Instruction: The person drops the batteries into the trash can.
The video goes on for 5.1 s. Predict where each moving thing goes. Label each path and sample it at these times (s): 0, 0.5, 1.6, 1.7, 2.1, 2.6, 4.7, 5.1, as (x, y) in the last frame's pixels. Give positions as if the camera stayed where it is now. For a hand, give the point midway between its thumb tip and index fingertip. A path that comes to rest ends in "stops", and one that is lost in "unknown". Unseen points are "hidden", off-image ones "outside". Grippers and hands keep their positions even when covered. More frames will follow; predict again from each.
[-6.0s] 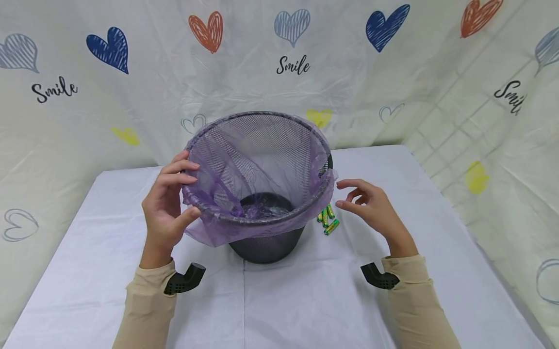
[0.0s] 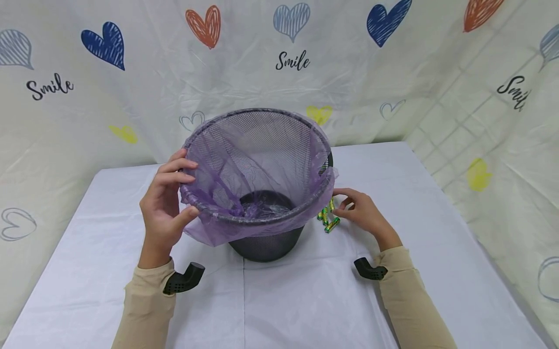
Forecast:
green and yellow battery: (332, 205) (332, 203) (334, 199) (334, 199) (335, 198) (336, 196) (340, 192) (342, 191)
right hand: (339, 203) (340, 202) (343, 198) (342, 197) (341, 197) (342, 196) (349, 192) (350, 192)

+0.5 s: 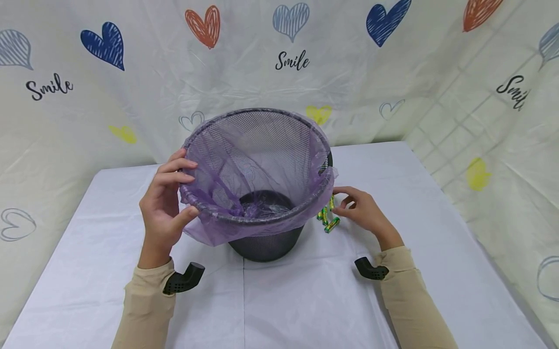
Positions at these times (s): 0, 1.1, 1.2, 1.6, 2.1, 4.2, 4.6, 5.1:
green and yellow battery: (332, 203) (334, 199) (334, 199) (334, 198) (335, 196) (340, 191) stops
right hand: (339, 201) (342, 198) (342, 197) (341, 197) (342, 196) (348, 191) stops

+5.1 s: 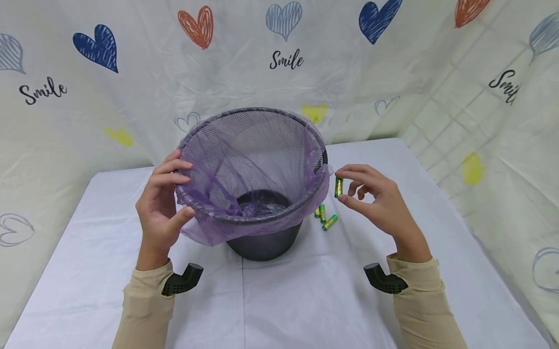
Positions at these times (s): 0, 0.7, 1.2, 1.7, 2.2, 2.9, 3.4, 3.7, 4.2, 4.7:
green and yellow battery: (338, 187) (340, 183) (343, 178) (343, 172) (336, 170) (320, 164) (305, 186) hidden hidden hidden
right hand: (348, 189) (350, 186) (354, 181) (356, 176) (349, 173) (332, 169) (327, 169) (331, 169) (339, 171) (348, 176)

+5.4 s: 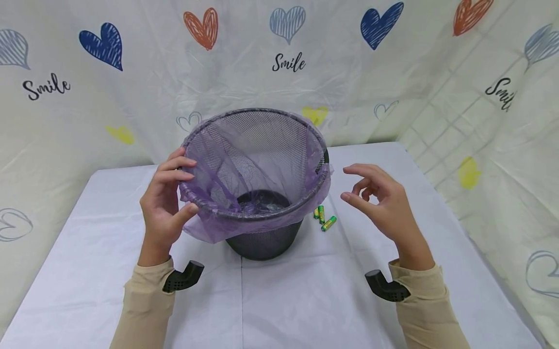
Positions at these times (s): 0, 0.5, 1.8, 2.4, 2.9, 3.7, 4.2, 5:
right hand: (353, 185) (352, 193) (345, 204) (343, 207) (342, 211) (340, 219) (339, 225) (339, 227)

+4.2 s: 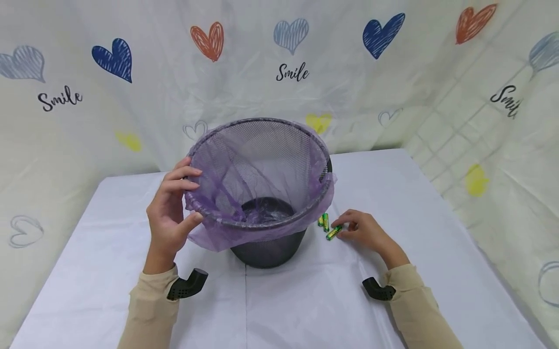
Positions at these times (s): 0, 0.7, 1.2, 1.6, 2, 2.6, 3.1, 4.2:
green and yellow battery: (334, 232) (334, 234) (335, 232) (335, 228) (336, 222) (338, 222) (338, 218) (346, 207)
right hand: (343, 232) (343, 234) (345, 233) (345, 229) (346, 223) (346, 223) (348, 220) (357, 210)

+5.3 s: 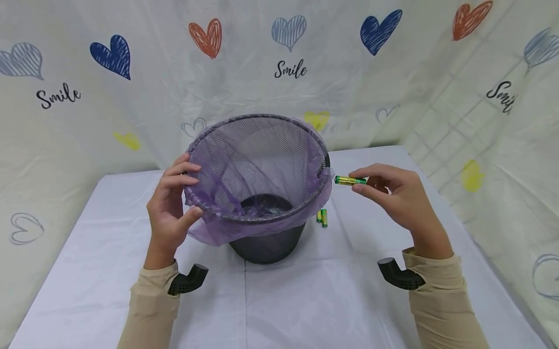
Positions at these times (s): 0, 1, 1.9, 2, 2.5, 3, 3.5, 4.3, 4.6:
green and yellow battery: (351, 180) (336, 161) (295, 193) (290, 196) (268, 213) stops
right hand: (364, 186) (348, 162) (346, 162) (347, 163) (352, 172) (352, 181) (348, 188) (343, 194) (341, 197)

